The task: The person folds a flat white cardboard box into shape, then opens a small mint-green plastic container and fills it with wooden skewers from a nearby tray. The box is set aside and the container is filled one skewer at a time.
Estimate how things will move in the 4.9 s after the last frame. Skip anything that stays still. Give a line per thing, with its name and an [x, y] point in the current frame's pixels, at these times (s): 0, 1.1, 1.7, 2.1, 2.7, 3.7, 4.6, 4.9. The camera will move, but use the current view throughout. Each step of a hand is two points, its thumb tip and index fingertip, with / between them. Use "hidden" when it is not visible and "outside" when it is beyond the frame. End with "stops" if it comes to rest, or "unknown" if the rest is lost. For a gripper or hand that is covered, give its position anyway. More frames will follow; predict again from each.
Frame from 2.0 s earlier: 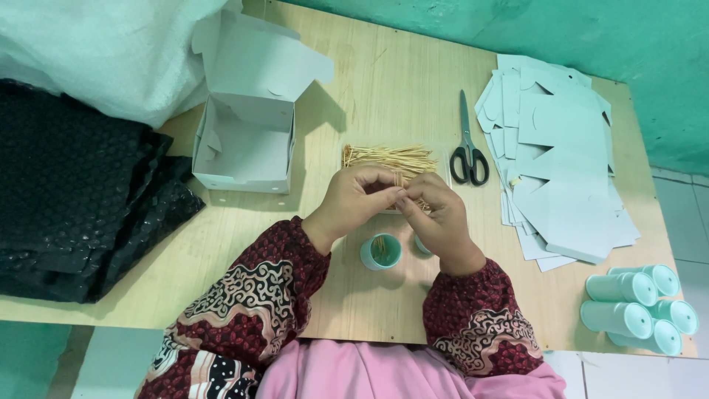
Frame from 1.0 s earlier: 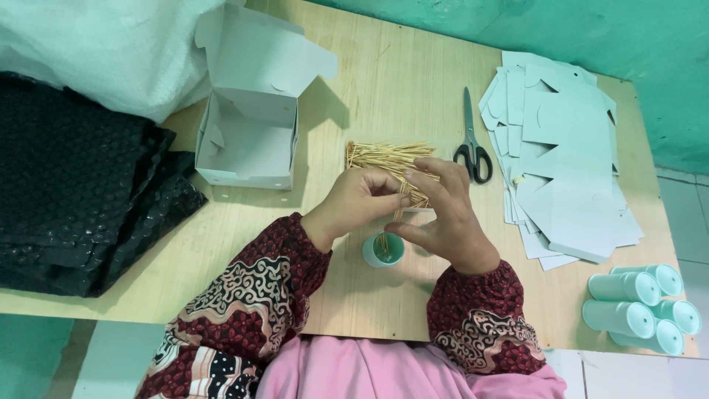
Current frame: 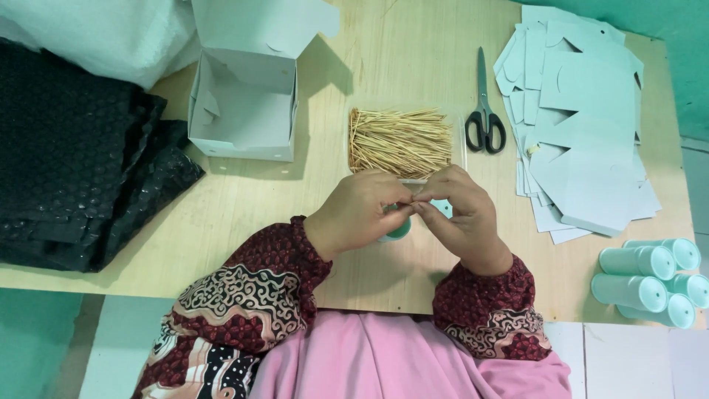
small bunch of wooden skewers: [403, 206] [396, 220] [394, 223] hidden hidden hidden hidden hidden
small bunch of wooden skewers: hidden hidden hidden hidden hidden [404, 149] [404, 162] [402, 182]
left hand: [413, 208]/[417, 206] [386, 202]/[387, 215] [388, 204]/[392, 211] [378, 139]/[387, 143] [370, 133]/[373, 141] [397, 149]/[398, 150] [409, 166]/[409, 159] [408, 183]/[407, 176]
right hand: [413, 203]/[415, 198] [404, 212]/[405, 210] [400, 215]/[403, 207] [415, 162]/[414, 157] [391, 151]/[396, 146] [406, 154]/[409, 135] [382, 187]/[413, 137] [401, 201]/[416, 151]

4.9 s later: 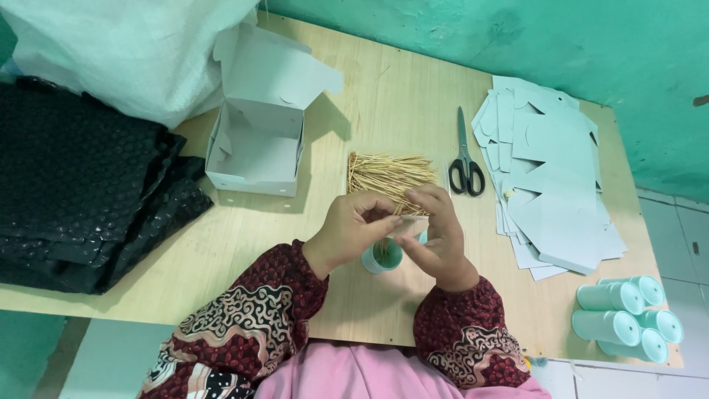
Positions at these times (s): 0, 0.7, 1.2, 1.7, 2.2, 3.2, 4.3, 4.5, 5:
small bunch of wooden skewers: [395, 218] [400, 245] [390, 252] [387, 256] hidden hidden hidden hidden hidden
left hand: [400, 220]/[400, 214] [380, 240]/[403, 244] [375, 235]/[386, 248] [381, 233]/[382, 246] [373, 183]/[374, 184] [376, 183]/[372, 185] [377, 182]/[373, 187] [377, 182]/[372, 187] [382, 185]/[377, 185]
right hand: [394, 235]/[408, 192] [408, 242]/[410, 239] [398, 243]/[398, 244] [395, 246]/[397, 240] [404, 200]/[406, 195] [396, 190]/[395, 189] [391, 196]/[394, 194] [393, 194]/[394, 192] [397, 191]/[398, 189]

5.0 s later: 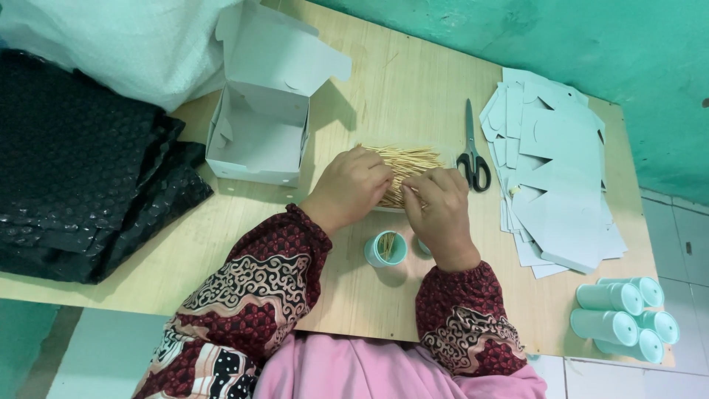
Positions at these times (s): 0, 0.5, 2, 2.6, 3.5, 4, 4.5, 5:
small bunch of wooden skewers: hidden [400, 182] [399, 183] [403, 185] [392, 181] [405, 200] [397, 189] [393, 183]
left hand: [389, 178]/[384, 178] [398, 176]/[403, 173] [399, 169]/[402, 169] [405, 176]/[408, 174] [400, 176]/[397, 178] [408, 199]/[407, 201] [400, 185]/[400, 187] [399, 180]/[396, 184]
right hand: [404, 186]/[405, 184] [403, 187]/[404, 175] [397, 193]/[397, 186] [399, 191]/[397, 195] [391, 216]/[410, 174] [383, 238]/[411, 165] [391, 221]/[408, 172] [410, 196]/[410, 200]

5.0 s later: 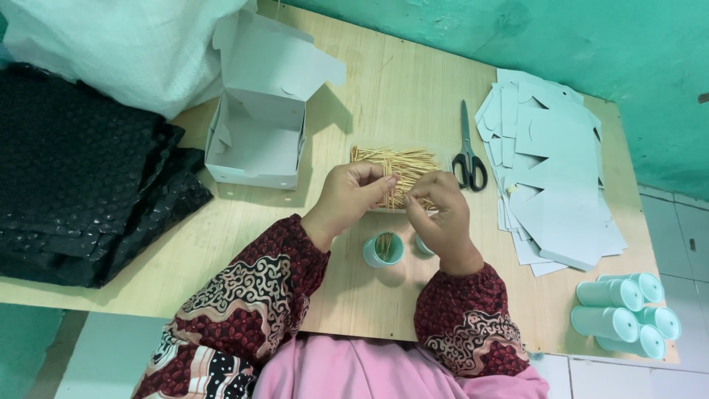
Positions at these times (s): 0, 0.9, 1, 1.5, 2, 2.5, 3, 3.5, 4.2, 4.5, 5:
small bunch of wooden skewers: [389, 184] [391, 185] [391, 185] [393, 187] [408, 196] [407, 201] [404, 212] [398, 239] [386, 247] [384, 246] [380, 243]
left hand: [394, 181]/[392, 185] [398, 183]/[396, 187] [399, 186]/[398, 188] [399, 191]/[398, 192] [403, 206]/[405, 206] [405, 213]/[407, 214] [409, 216]/[412, 215] [383, 233]/[402, 239] [367, 238]/[375, 247] [364, 234]/[369, 247] [363, 231]/[377, 235]
right hand: [406, 196]/[405, 200] [384, 215]/[402, 197] [383, 215]/[402, 197] [384, 214]/[402, 198] [421, 193]/[417, 182] [415, 196]/[413, 190] [411, 207]/[410, 201] [408, 233]/[407, 229] [389, 245]/[390, 242] [384, 243]/[384, 240] [382, 241]/[380, 237]

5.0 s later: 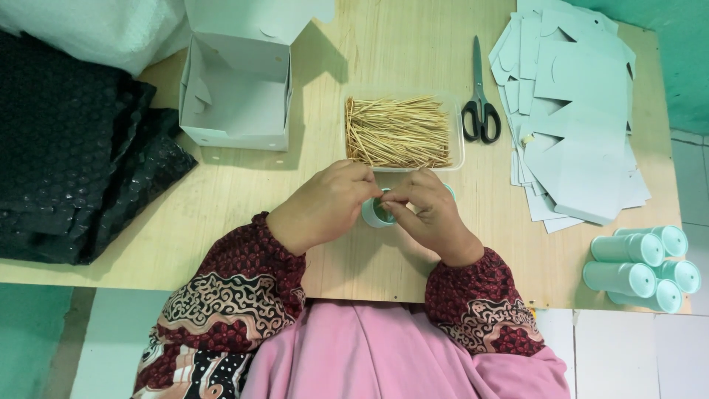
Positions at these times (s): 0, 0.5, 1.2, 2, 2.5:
left hand: [363, 192]/[378, 195] [365, 192]/[390, 187] [371, 199]/[387, 186] [380, 185]/[391, 168] [374, 130]/[372, 141]
right hand: [384, 202]/[382, 198] [383, 202]/[380, 196] [400, 196]/[390, 191] [414, 168]/[407, 162] [390, 150]/[396, 139]

